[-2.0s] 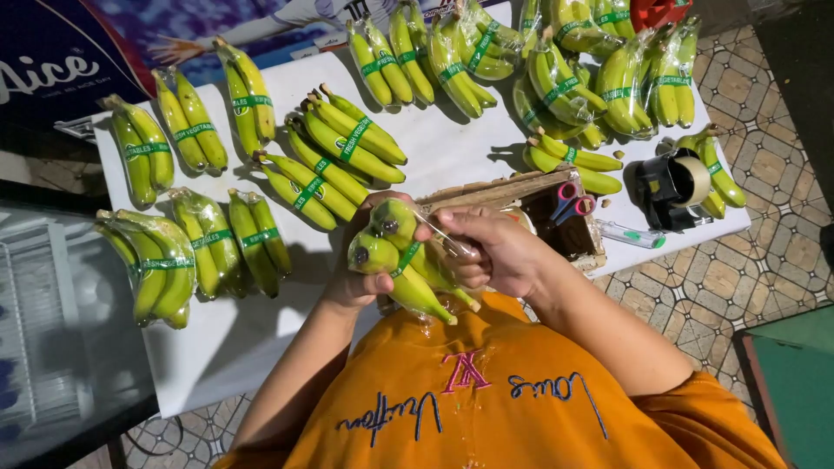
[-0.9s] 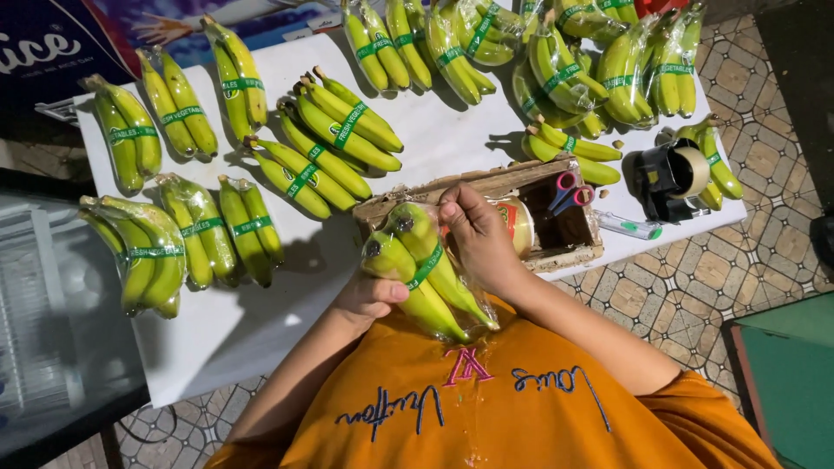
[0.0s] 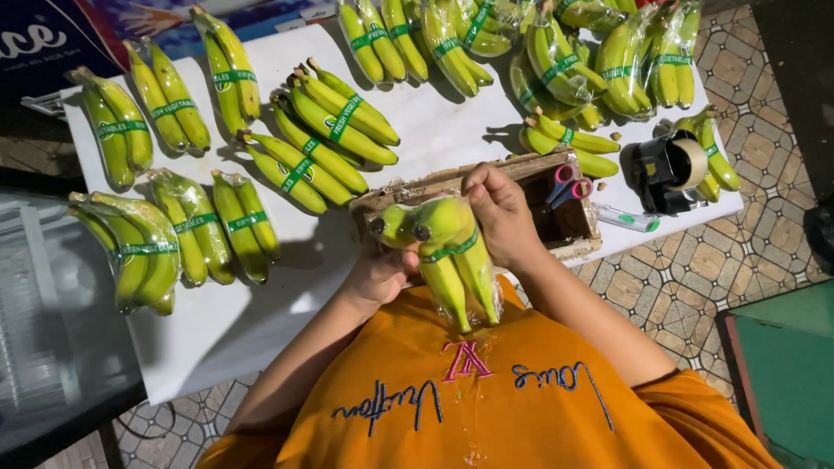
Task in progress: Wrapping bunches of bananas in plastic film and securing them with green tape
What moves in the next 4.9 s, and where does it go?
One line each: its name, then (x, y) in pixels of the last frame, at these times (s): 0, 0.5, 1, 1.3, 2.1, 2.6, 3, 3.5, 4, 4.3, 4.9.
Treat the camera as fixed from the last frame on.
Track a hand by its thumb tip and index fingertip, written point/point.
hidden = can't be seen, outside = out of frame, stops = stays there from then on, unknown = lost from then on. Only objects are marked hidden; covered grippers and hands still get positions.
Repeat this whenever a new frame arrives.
left hand: (428, 256)/(425, 221) (418, 164)/(415, 172) (446, 178)/(416, 173) (386, 165)/(395, 175) (326, 179)/(336, 139) (424, 204)/(389, 148) (431, 228)/(436, 198) (570, 252)/(540, 150) (659, 190)/(658, 176) (713, 184)/(691, 171) (734, 192)/(685, 177)
right hand: (473, 180)/(466, 191) (469, 143)/(465, 158) (436, 159)/(431, 171) (454, 171)/(456, 174) (420, 244)/(428, 244) (453, 263)/(412, 177) (460, 225)/(437, 176) (552, 190)/(503, 183) (688, 190)/(676, 196) (690, 178)/(680, 186) (718, 206)/(726, 220)

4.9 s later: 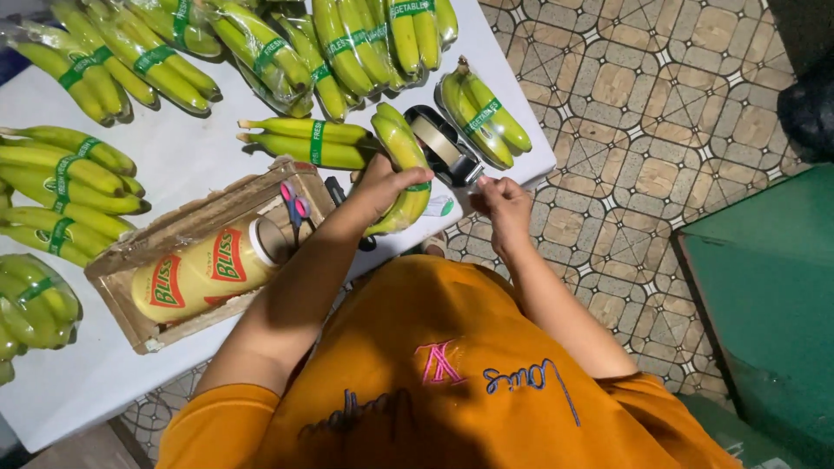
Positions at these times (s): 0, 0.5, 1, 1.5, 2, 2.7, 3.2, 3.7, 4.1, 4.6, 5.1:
left hand: (435, 186)/(416, 164) (434, 182)/(415, 161) (353, 137)/(394, 148) (304, 135)/(316, 136) (310, 154)/(315, 146) (283, 167)/(334, 150) (294, 187)/(337, 143) (286, 180)/(359, 162) (290, 182)/(304, 176) (252, 184)/(327, 157) (267, 188)/(340, 164)
right hand: (482, 181)/(490, 198) (487, 189)/(501, 203) (483, 181)/(490, 190) (462, 228)/(498, 240) (420, 224)/(455, 240) (425, 259)/(435, 268) (423, 246)/(437, 252) (420, 201)/(430, 182) (393, 254)/(397, 186) (480, 164)/(488, 148) (455, 164)/(461, 164)

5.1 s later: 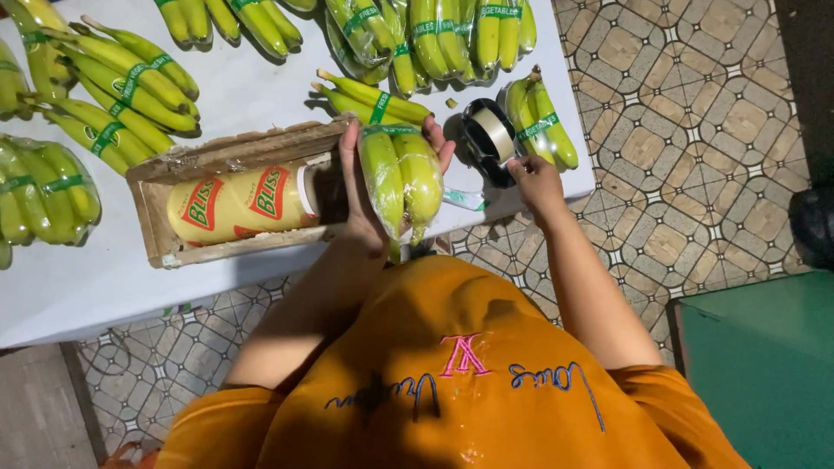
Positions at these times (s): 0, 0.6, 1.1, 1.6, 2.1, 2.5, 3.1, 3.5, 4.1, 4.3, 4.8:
left hand: (353, 121)/(421, 120) (341, 129)/(395, 123) (344, 134)/(395, 135) (331, 115)/(375, 125) (342, 117)/(392, 113) (443, 284)/(481, 186) (490, 250)/(479, 199) (486, 256)/(480, 214) (444, 293)/(468, 217) (442, 318)/(473, 228) (418, 265)/(439, 275)
right hand: (504, 165)/(507, 168) (522, 164)/(526, 172) (533, 175)/(540, 188) (529, 187)/(541, 203) (523, 184)/(531, 196) (544, 190)/(554, 206) (504, 209)/(533, 226) (501, 204)/(528, 226) (497, 268)/(494, 262) (506, 270)/(490, 265) (530, 234)/(452, 152)

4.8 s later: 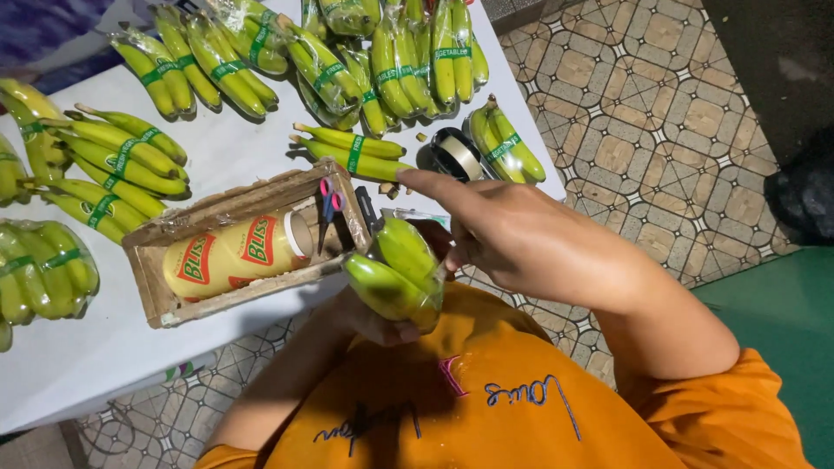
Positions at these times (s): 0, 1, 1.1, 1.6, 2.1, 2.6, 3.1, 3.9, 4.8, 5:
left hand: (403, 288)/(424, 295) (359, 177)/(435, 197) (340, 170)/(419, 193) (377, 188)/(448, 215) (394, 170)/(409, 163) (403, 196)/(417, 191) (408, 204)/(417, 194) (414, 197)/(452, 215) (394, 195)/(442, 194) (418, 180)/(456, 180)
right hand: (492, 240)/(407, 176) (454, 178)/(430, 124) (497, 191)/(439, 119) (459, 189)/(462, 145) (448, 183)/(422, 201) (459, 197)/(441, 199) (451, 191)/(444, 199) (491, 132)/(482, 128) (485, 179)/(489, 188) (492, 187)/(496, 199)

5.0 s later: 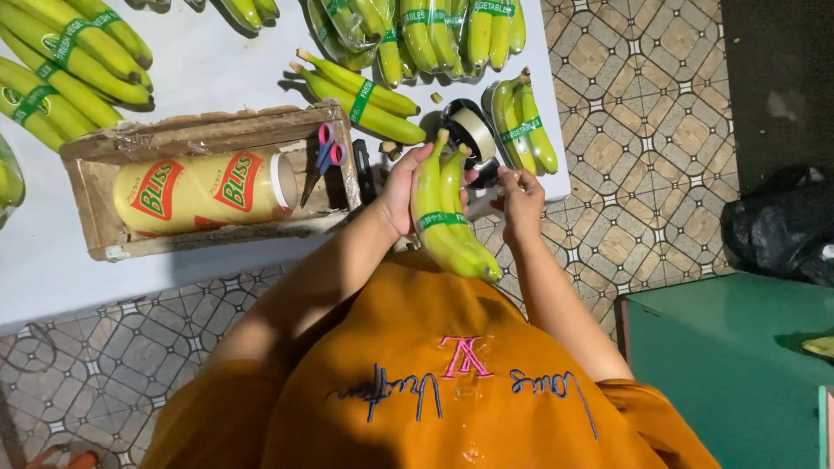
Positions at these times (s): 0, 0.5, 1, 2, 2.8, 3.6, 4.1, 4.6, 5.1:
left hand: (433, 147)/(472, 154) (434, 134)/(463, 147) (432, 138)/(467, 150) (490, 209)/(497, 199) (536, 252)/(546, 200) (573, 304)/(602, 225) (545, 247)/(560, 178) (519, 185)/(513, 171) (503, 196)/(495, 166)
right hand: (502, 168)/(503, 182) (514, 190)/(520, 209) (528, 234)/(530, 250) (492, 216)/(491, 224) (548, 237)/(545, 234) (585, 214)/(586, 173) (704, 182)/(688, 179) (552, 193)/(552, 186) (535, 187)/(535, 177)

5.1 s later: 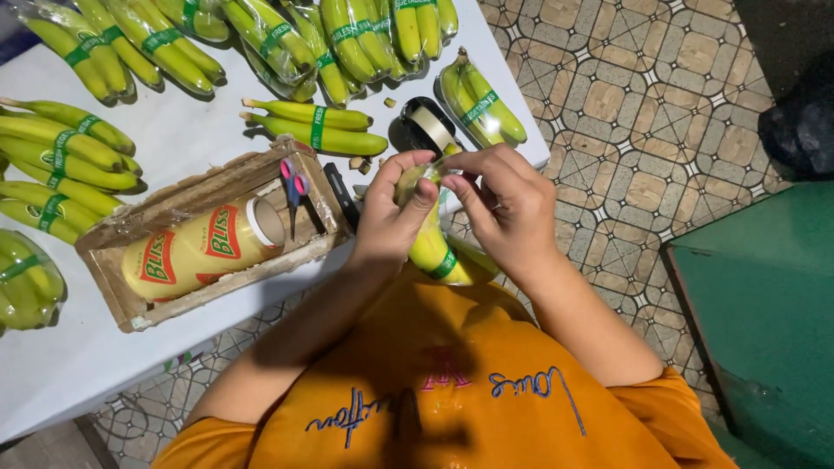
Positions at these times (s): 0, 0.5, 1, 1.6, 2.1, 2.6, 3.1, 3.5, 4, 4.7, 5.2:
left hand: (424, 185)/(425, 157) (424, 177)/(421, 157) (409, 195)/(398, 166) (399, 196)/(398, 152) (370, 173)/(429, 181) (380, 206)/(445, 241) (387, 175)/(415, 152) (358, 242)/(381, 213) (370, 264)/(408, 239) (403, 296)/(430, 258) (415, 254)/(428, 208)
right hand: (444, 169)/(441, 160) (440, 176)/(437, 160) (450, 190)/(486, 110) (459, 190)/(450, 120) (449, 174)/(445, 162) (445, 228)/(385, 131) (423, 231)/(412, 213) (402, 197)/(408, 201) (434, 159)/(410, 161) (439, 203)/(441, 194) (527, 139)/(461, 171)

